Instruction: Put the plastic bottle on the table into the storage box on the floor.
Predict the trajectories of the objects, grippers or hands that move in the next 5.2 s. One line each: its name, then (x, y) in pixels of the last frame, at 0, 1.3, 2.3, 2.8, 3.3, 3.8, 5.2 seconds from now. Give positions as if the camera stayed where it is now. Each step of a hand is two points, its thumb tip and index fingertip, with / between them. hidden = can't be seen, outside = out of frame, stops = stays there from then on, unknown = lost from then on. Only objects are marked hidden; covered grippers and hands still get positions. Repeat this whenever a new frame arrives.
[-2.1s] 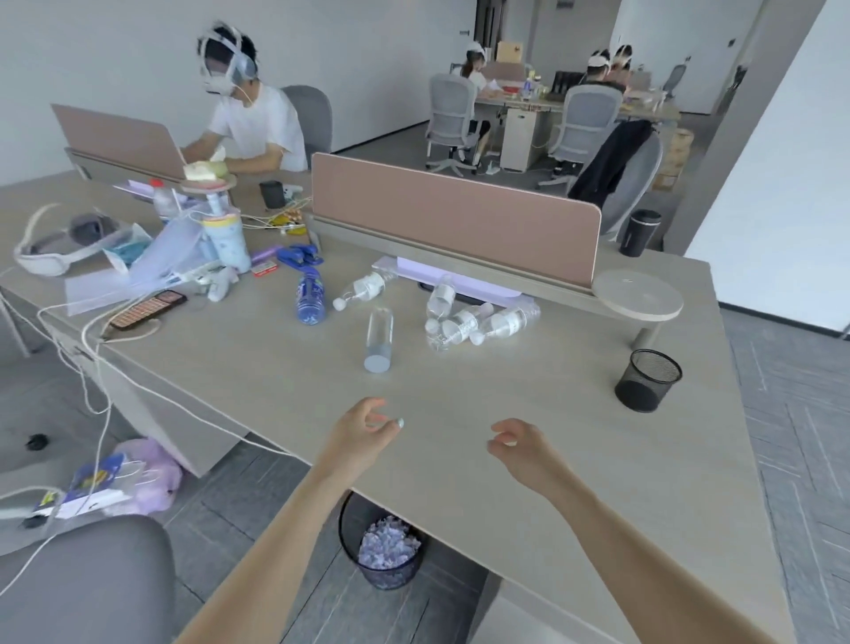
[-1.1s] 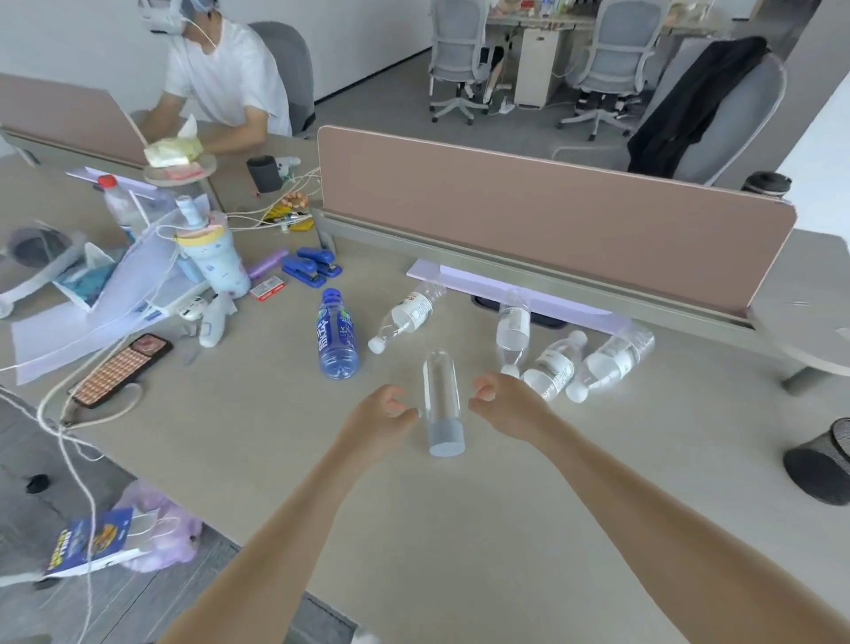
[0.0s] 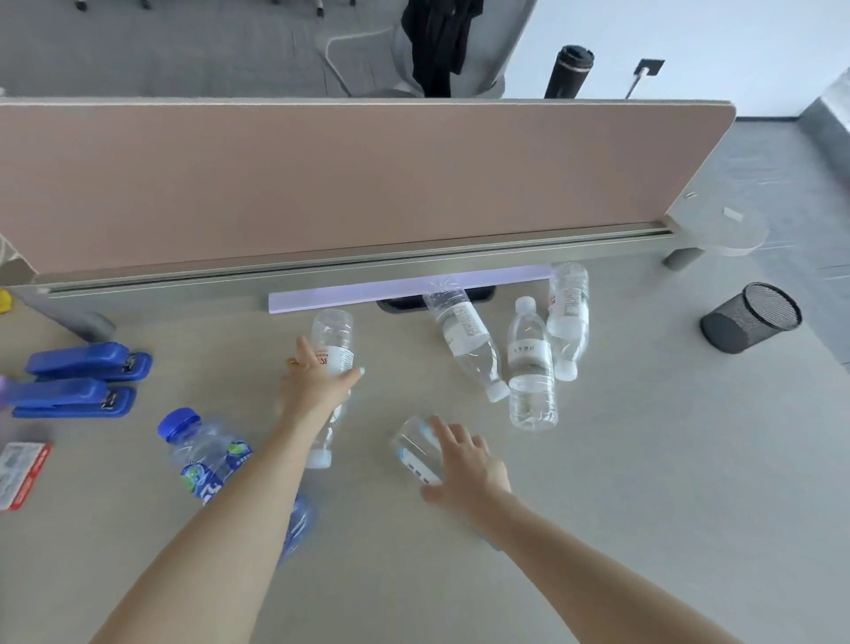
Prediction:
clear bottle with red and white label: (329, 378) (424, 492) outside outside outside outside hidden
clear bottle with wide grey cap: (441, 471) (555, 569) outside outside outside outside hidden
left hand: (360, 367)/(304, 346) (449, 468)/(410, 455) outside outside outside outside outside
right hand: (426, 484)/(431, 417) (531, 570)/(548, 504) outside outside outside outside outside

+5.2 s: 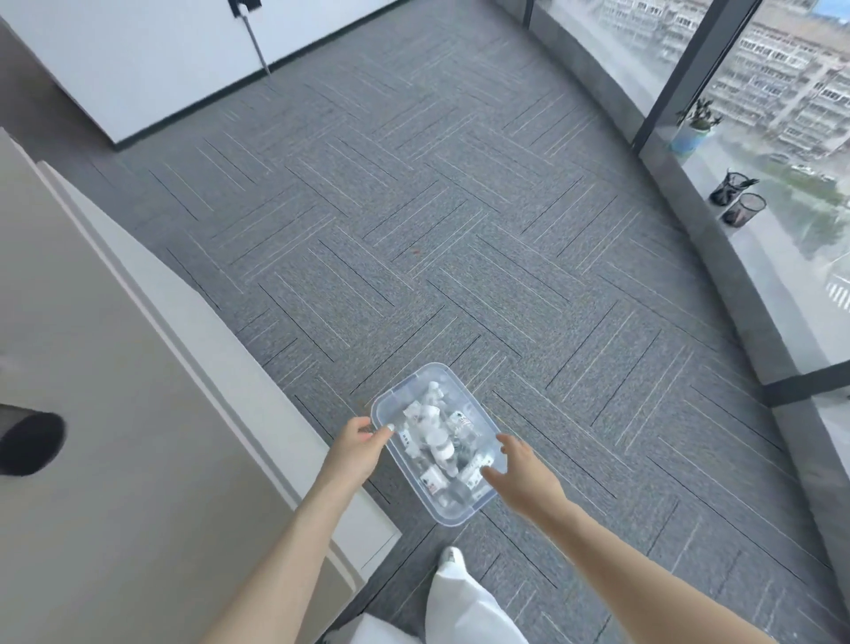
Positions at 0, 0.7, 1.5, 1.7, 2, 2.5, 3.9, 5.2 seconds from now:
left hand: (388, 424)/(371, 418) (143, 622)/(133, 607) outside unknown
right hand: (481, 462)/(495, 429) (246, 520)/(249, 492) outside outside outside outside outside outside

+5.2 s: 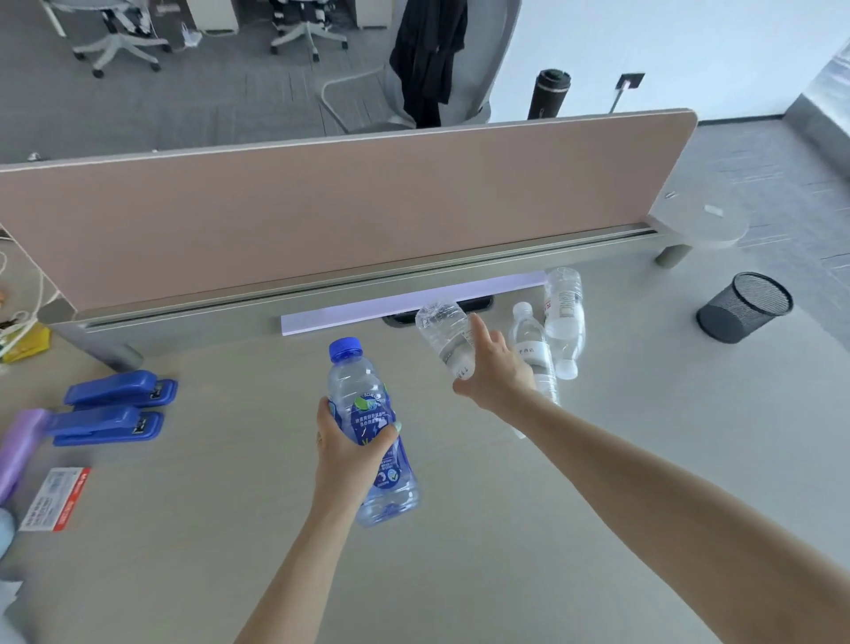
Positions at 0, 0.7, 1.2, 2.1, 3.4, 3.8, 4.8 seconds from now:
blue-labelled bottle with blue cap: (371, 432) (481, 418) (700, 481) outside (814, 456) (781, 453) (797, 488)
clear water bottle with white label: (464, 356) (640, 421) outside outside outside hidden hidden
left hand: (404, 425)/(361, 402) (588, 469)/(509, 404) outside outside outside outside outside
right hand: (458, 384)/(472, 315) (646, 459)/(684, 378) outside outside outside outside outside

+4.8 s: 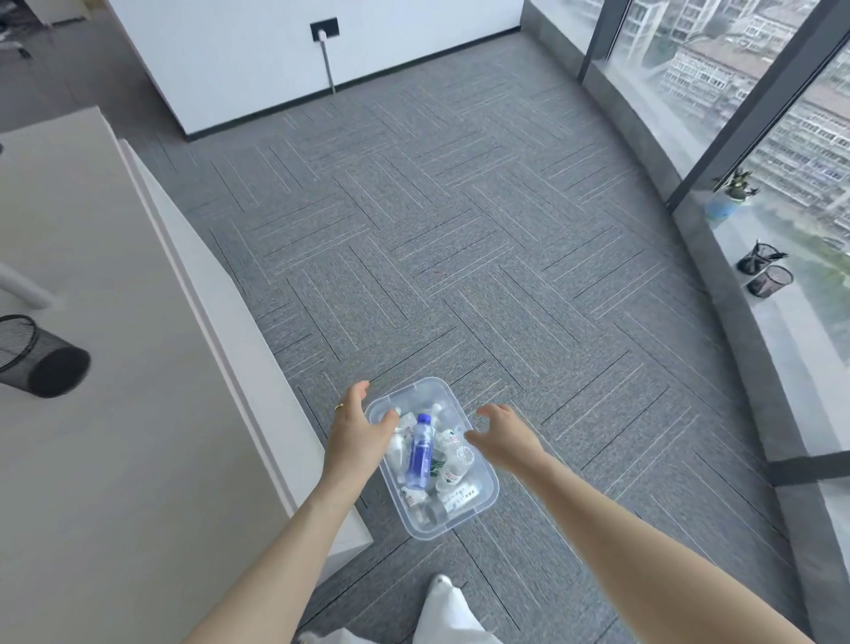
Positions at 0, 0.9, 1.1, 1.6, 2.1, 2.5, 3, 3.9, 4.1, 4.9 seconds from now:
clear water bottle with white label: outside outside outside outside outside outside outside outside outside (74, 478)
left hand: (393, 405)/(367, 378) (100, 554)/(53, 539) outside outside outside outside outside outside outside outside
right hand: (465, 429)/(476, 405) (206, 470)/(211, 435) (112, 510)/(123, 469) outside outside outside outside outside outside (57, 498)/(115, 461)

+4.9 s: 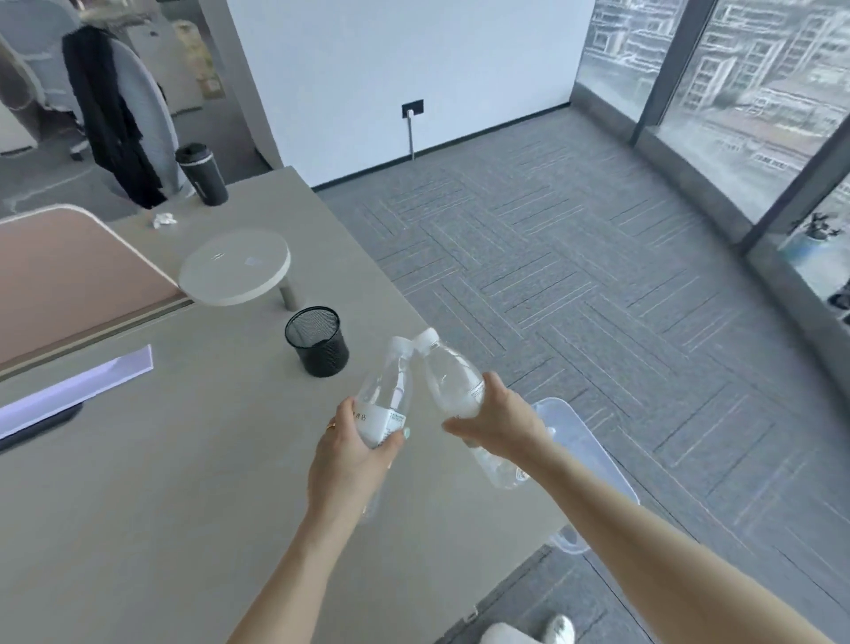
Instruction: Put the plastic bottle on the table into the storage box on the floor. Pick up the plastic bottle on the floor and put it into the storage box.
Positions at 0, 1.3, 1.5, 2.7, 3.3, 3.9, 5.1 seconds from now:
clear water bottle with white label: (379, 418) (610, 392) (622, 397) hidden hidden hidden hidden
clear water bottle with white label: (469, 405) (675, 415) hidden hidden hidden hidden hidden
left hand: (399, 425)/(356, 396) (634, 397)/(585, 374) (644, 401)/(598, 375) (654, 459)/(627, 422) outside/(745, 602) outside outside
right hand: (452, 422)/(479, 400) (664, 388)/(696, 376) (677, 403)/(699, 390) (713, 464)/(714, 457) outside outside outside

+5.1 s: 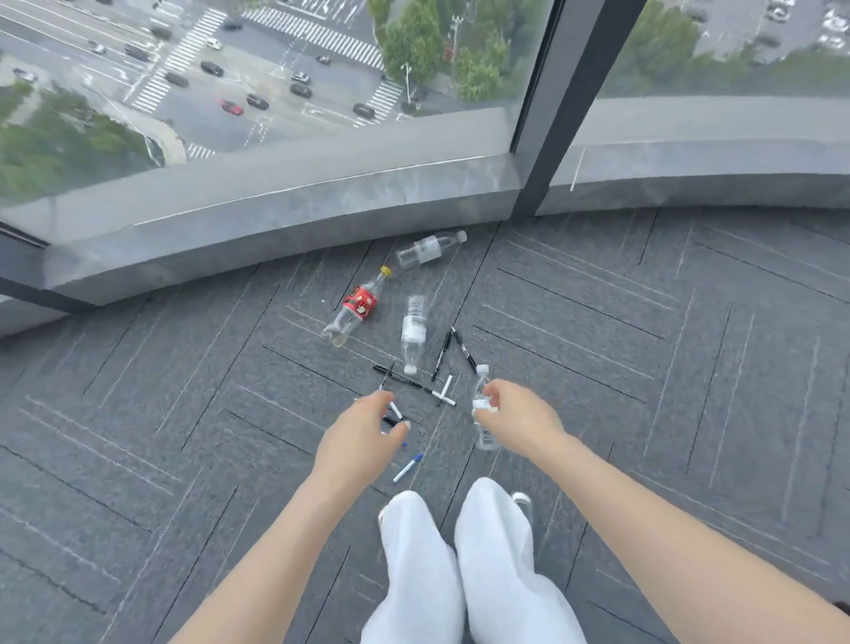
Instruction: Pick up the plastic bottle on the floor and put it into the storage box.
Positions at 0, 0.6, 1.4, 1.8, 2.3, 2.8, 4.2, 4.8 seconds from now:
clear water bottle with white label: (414, 332) (414, 332) (416, 334) (418, 338) (378, 386) (272, 520) outside hidden
clear water bottle with white label: (483, 408) (483, 408) (486, 402) (484, 379) (464, 383) (372, 442) outside outside
left hand: (403, 414)/(395, 387) (427, 358)/(418, 343) (432, 321)/(397, 306) (432, 326)/(412, 319) (391, 358)/(364, 355) (263, 454)/(212, 463) outside outside
right hand: (477, 406)/(482, 391) (465, 392)/(480, 364) (480, 411)/(490, 368) (478, 385)/(483, 340) (450, 387)/(444, 330) (366, 449)/(314, 343) outside outside

